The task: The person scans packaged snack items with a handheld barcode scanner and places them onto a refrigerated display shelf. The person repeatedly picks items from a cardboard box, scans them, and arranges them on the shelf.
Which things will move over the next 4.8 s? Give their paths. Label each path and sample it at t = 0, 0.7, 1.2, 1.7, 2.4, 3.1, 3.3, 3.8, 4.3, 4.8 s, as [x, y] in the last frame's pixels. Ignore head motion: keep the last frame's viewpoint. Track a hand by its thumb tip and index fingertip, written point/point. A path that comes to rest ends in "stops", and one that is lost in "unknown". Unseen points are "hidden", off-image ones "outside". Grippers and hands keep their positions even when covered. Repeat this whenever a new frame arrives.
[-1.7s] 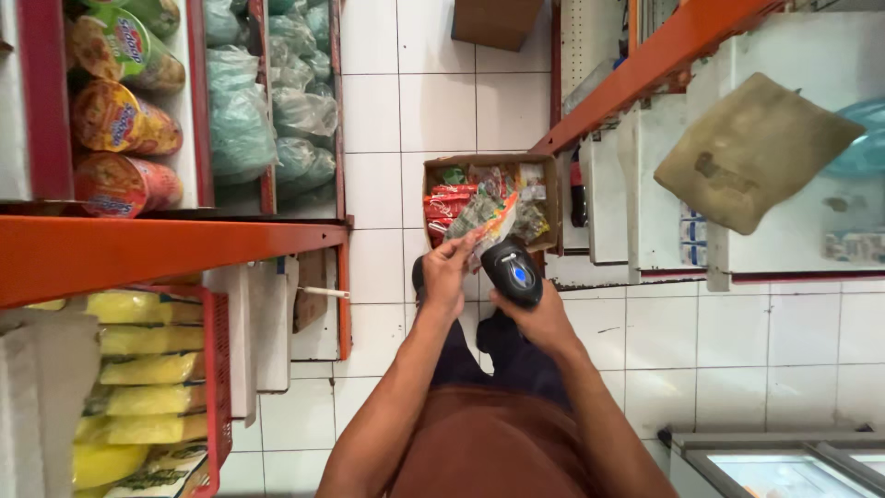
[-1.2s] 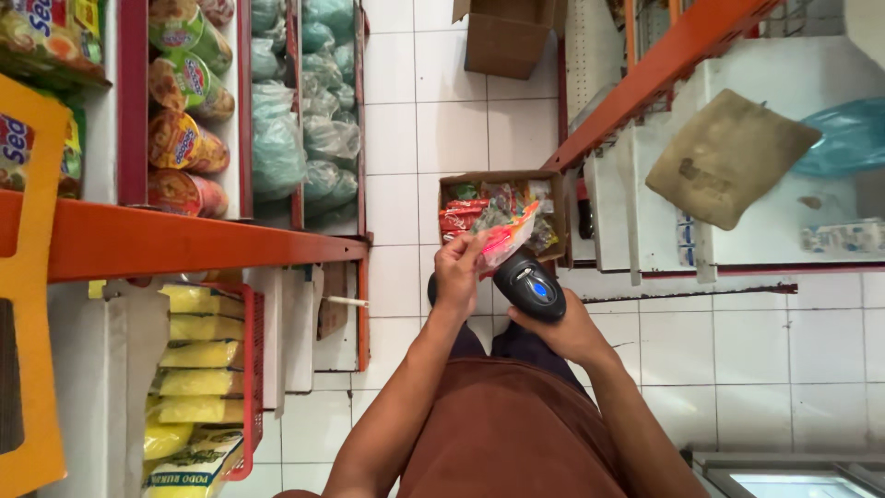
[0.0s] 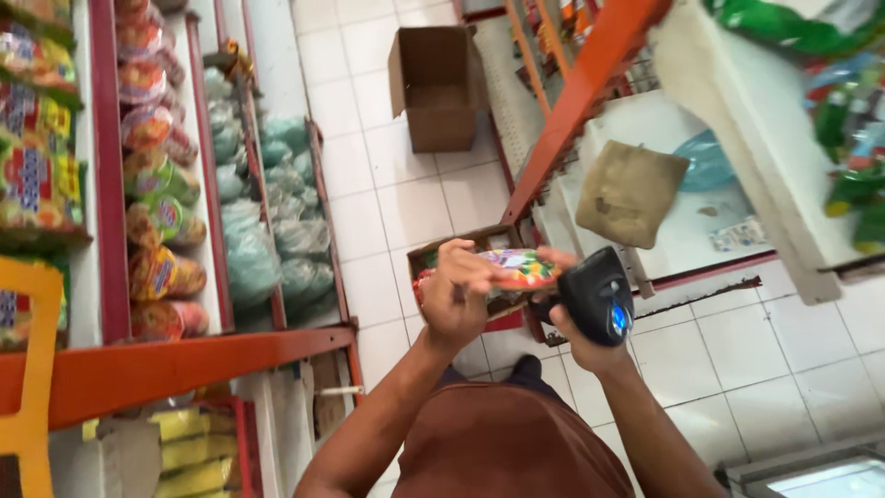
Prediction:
black handheld barcode scanner: [595, 296] [774, 440] outside [863, 269] outside [708, 315] [570, 248] [531, 294] [523, 284] [521, 280]
red and white mini jelly packet: [514, 270] [772, 274] outside outside outside outside hidden hidden hidden hidden
left hand: [487, 287]/[483, 279] [677, 298]/[712, 279] [861, 206]/outside outside outside [641, 298]/[641, 267] [494, 259]/[499, 247] [456, 296]/[454, 288] [488, 260]/[483, 249] [492, 258]/[492, 249]
right hand: [550, 307]/[547, 275] [749, 374]/[764, 342] [884, 302]/outside [847, 270]/outside [853, 270]/outside [657, 329]/[650, 281] [552, 257]/[540, 242] [524, 285]/[517, 286] [511, 280]/[513, 280] [510, 278]/[513, 277]

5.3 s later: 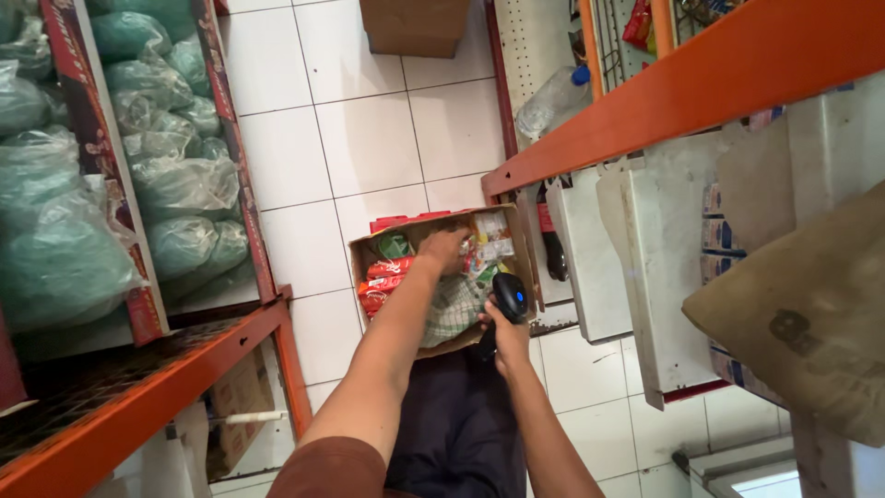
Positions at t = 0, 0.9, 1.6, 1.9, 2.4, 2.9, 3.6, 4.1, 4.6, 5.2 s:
black handheld barcode scanner: [507, 302] [511, 303] [540, 433] outside outside outside outside outside outside outside
red and white mini jelly packet: [477, 249] [485, 242] [413, 377] [434, 470] outside outside outside outside [358, 428] [299, 408]
red and white mini jelly packet: hidden hidden hidden hidden hidden hidden outside outside [461, 453] [406, 427]
green checkered cloth: [454, 307] [454, 307] [506, 373] outside outside outside outside hidden hidden outside
left hand: [463, 261]/[466, 233] [479, 235]/[471, 229] [394, 373]/[388, 345] [439, 477]/[436, 464] outside outside outside outside [400, 421]/[415, 437] [328, 406]/[341, 422]
right hand: [485, 306]/[490, 300] [488, 311]/[495, 307] [491, 441]/[498, 416] outside outside outside outside outside outside outside

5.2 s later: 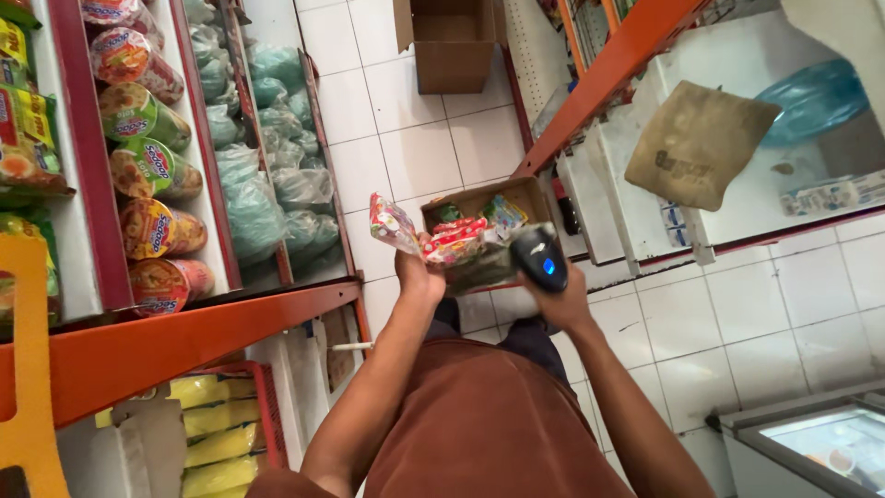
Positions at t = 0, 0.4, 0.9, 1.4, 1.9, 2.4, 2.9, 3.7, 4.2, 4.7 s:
black handheld barcode scanner: [538, 259] [533, 222] [542, 217] [535, 245] [579, 219] [555, 240] [528, 279] [548, 260] [586, 239] [575, 252]
red and white mini jelly packet: [394, 225] [423, 235] [435, 238] [487, 259] [492, 235] [467, 217] [459, 210] [451, 201] [501, 238] [496, 240]
red and white mini jelly packet: [455, 243] [447, 260] [457, 264] [471, 302] [476, 309] [487, 296] [483, 284] [495, 269] [513, 231] [519, 247]
green checkered cloth: [498, 259] [484, 247] [511, 219] [517, 218] [523, 216] [531, 213] stops
left hand: [410, 227]/[417, 237] [392, 241]/[405, 241] [420, 236]/[428, 233] [472, 242]/[479, 249] [495, 255]/[496, 241] [486, 237]/[487, 225] [482, 231]/[482, 220] [461, 217]/[463, 230] [501, 260]/[467, 196] [490, 239]/[491, 230]
right hand: [522, 276]/[532, 255] [515, 234]/[524, 228] [519, 229]/[528, 224] [513, 259]/[516, 243] [556, 223]/[555, 211] [525, 255]/[532, 244] [505, 304]/[509, 294] [521, 275]/[529, 260] [549, 253]/[563, 235] [543, 269]/[549, 268]

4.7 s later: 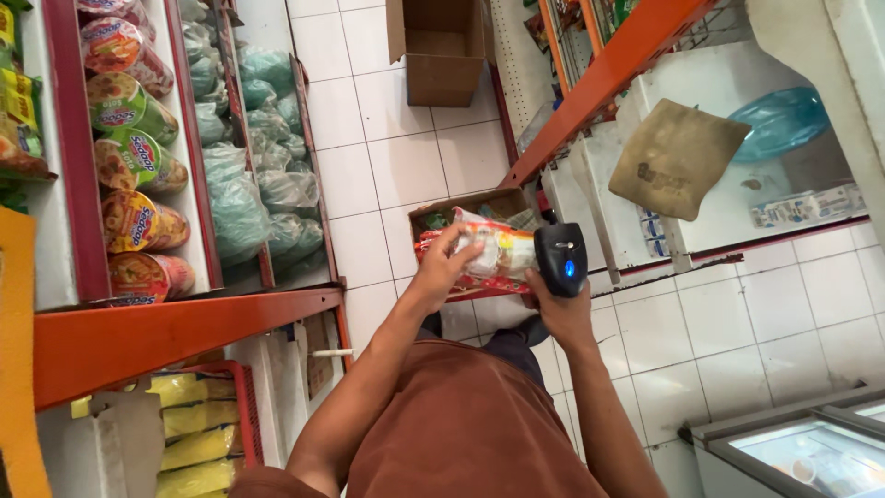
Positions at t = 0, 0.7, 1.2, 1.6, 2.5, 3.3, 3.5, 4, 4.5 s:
black handheld barcode scanner: [559, 259] [525, 263] [536, 246] [517, 254] [507, 279] [487, 274] [476, 255] [475, 222] [475, 222]
red and white mini jelly packet: [484, 246] [486, 255] [493, 263] [477, 251] [457, 216] [409, 239] [404, 243] [421, 243] [464, 225]
red and white mini jelly packet: [506, 253] [493, 277] [509, 293] [503, 287] [490, 231] [433, 248] [428, 248] [446, 253] [535, 281]
left hand: [478, 245]/[479, 237] [491, 262]/[487, 257] [495, 272]/[492, 270] [493, 262]/[495, 256] [460, 236]/[468, 240] [417, 251]/[420, 254] [414, 254]/[419, 257] [427, 256]/[430, 260] [455, 253]/[468, 245]
right hand: [529, 275]/[535, 275] [527, 279]/[534, 245] [512, 267]/[521, 261] [517, 271]/[518, 244] [483, 301]/[491, 303] [477, 278]/[481, 285] [472, 261]/[481, 267] [468, 253]/[468, 246] [545, 295]/[554, 285]

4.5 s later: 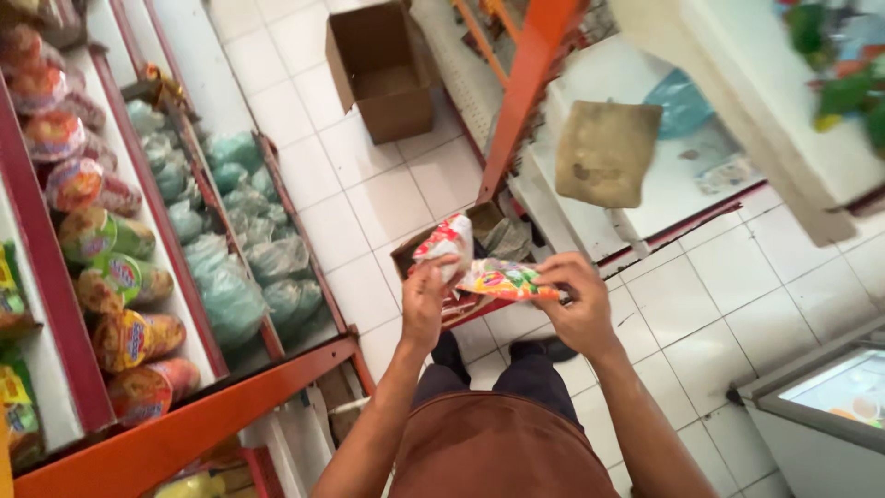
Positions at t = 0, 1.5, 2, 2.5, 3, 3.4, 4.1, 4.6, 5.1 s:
red and white mini jelly packet: [445, 246] outside outside outside outside outside outside outside outside
red and white mini jelly packet: [509, 281] outside outside outside hidden hidden hidden hidden hidden
left hand: [442, 273]/[454, 263] outside outside outside outside outside outside outside outside
right hand: [534, 293]/[539, 282] outside outside outside outside outside outside outside outside

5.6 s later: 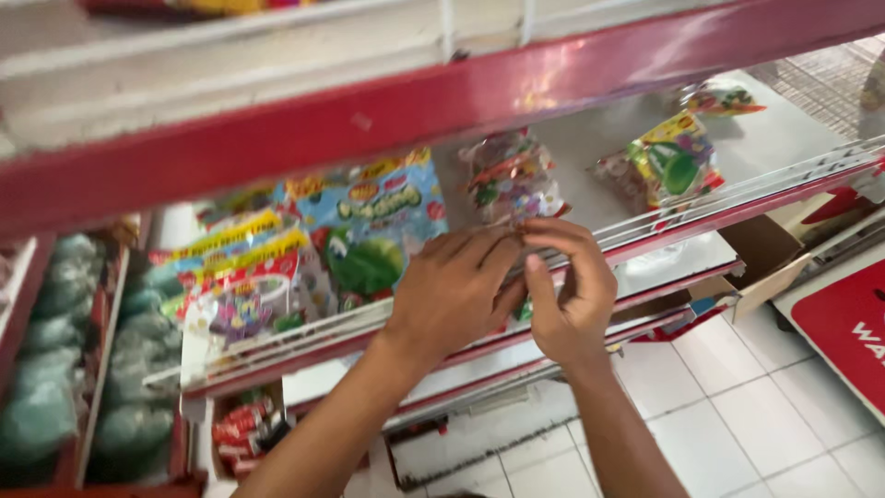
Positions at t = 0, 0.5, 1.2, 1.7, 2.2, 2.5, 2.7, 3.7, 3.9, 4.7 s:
bunch of red snack packs: [241, 432] [241, 432] [241, 432] [241, 432] [270, 407] [274, 406] [272, 409] [289, 420] [288, 422] [300, 417]
green jelly snack packet: hidden hidden [293, 400] [293, 400] [293, 400] [293, 400] [293, 400] [309, 399] [310, 395] [306, 385]
left hand: [526, 279]/[517, 241] [230, 453]/[227, 451] outside [294, 463]/[289, 448] [302, 442]/[296, 417] [304, 439]/[304, 398] [302, 442]/[304, 406] [300, 440]/[303, 411] [296, 439]/[298, 410] [316, 405]/[317, 402]
right hand: [532, 257]/[532, 238] [292, 434]/[291, 425] [317, 482]/[321, 477] [334, 449]/[342, 437] [315, 430]/[332, 394] [316, 434]/[322, 407] [327, 401]/[335, 398] [337, 425]/[329, 418] [338, 423]/[331, 409] [324, 418]/[322, 398]

